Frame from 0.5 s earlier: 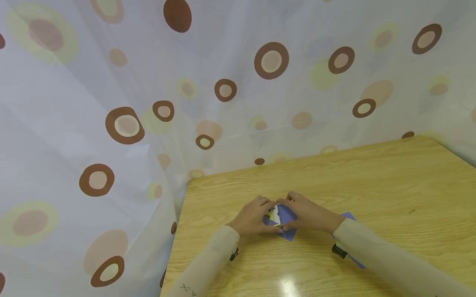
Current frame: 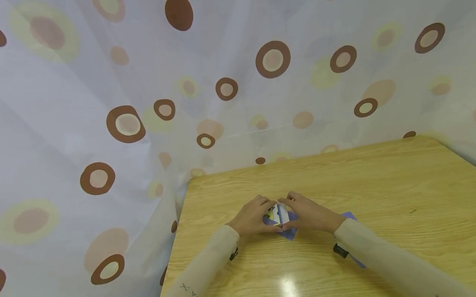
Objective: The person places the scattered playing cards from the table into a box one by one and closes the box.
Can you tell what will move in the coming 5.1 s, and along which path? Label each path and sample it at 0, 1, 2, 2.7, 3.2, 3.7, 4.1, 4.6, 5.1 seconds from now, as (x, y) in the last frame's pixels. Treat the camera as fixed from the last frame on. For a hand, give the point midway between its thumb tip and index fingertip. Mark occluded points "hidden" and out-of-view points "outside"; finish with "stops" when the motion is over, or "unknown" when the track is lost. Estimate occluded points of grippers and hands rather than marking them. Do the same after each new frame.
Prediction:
blue-backed playing card: (287, 230) (288, 227) (301, 229) (304, 230) stops
right hand: (284, 211) (288, 221) (306, 227) (314, 226) (315, 226) (315, 226) (314, 228) (302, 228) (310, 227)

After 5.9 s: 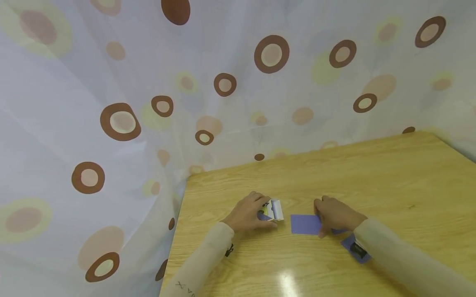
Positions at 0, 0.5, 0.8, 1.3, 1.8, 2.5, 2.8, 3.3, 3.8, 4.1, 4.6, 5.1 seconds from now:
blue-backed playing card: (358, 249) (358, 249) (358, 249) (366, 246) (363, 241) (361, 235) (362, 228) (354, 217) (353, 217) (353, 217) (350, 214) (346, 212)
right hand: (319, 224) (326, 218) (339, 226) (361, 237) (364, 238) (362, 228) (360, 216) (354, 210) (352, 213) (355, 215) (351, 213) (347, 211)

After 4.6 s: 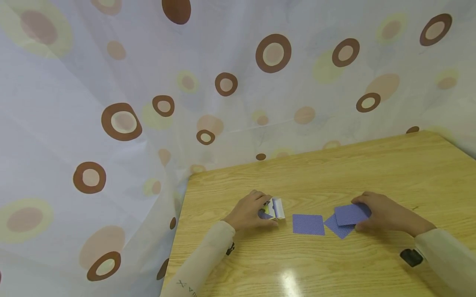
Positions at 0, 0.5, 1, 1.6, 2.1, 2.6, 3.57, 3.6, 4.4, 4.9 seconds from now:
blue-backed playing card: (353, 214) (348, 212) (341, 208) (332, 204) (322, 203) (310, 201) (295, 206) (295, 206) (290, 208) (287, 209)
right hand: (354, 214) (349, 212) (342, 208) (332, 203) (322, 202) (312, 200) (299, 205) (299, 205) (294, 207) (288, 208)

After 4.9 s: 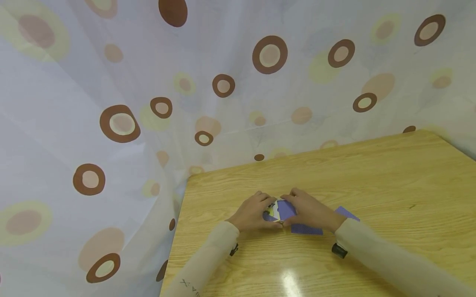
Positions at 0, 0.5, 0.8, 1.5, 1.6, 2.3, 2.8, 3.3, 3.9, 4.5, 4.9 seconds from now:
right hand: (286, 208) (284, 208) (285, 207) (316, 211) (321, 211) (340, 218) (344, 219) (347, 220) (348, 220) (343, 221) (319, 223)

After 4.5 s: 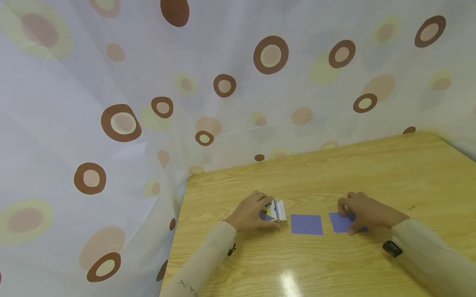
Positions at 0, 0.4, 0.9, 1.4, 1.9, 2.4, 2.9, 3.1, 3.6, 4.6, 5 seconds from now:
blue-backed playing card: (306, 224) (306, 224) (306, 226) (307, 228) (308, 211) (307, 214) (308, 210) (308, 209) (304, 204) (293, 208) (292, 209)
right hand: (344, 222) (319, 223) (320, 225) (319, 226) (314, 208) (308, 212) (313, 211) (312, 209) (307, 204) (299, 207) (297, 208)

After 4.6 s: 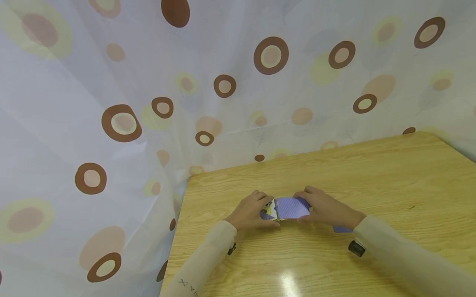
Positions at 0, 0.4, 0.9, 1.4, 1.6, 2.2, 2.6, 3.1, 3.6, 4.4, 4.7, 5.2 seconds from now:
blue-backed playing card: (293, 208) (292, 209) (288, 208) (286, 208) (284, 209) (284, 209) (283, 209) (282, 210) hidden hidden hidden hidden
right hand: (298, 207) (297, 208) (293, 207) (291, 206) (289, 207) (289, 206) (288, 207) (286, 208) (296, 207) (353, 217) (356, 219) (359, 220)

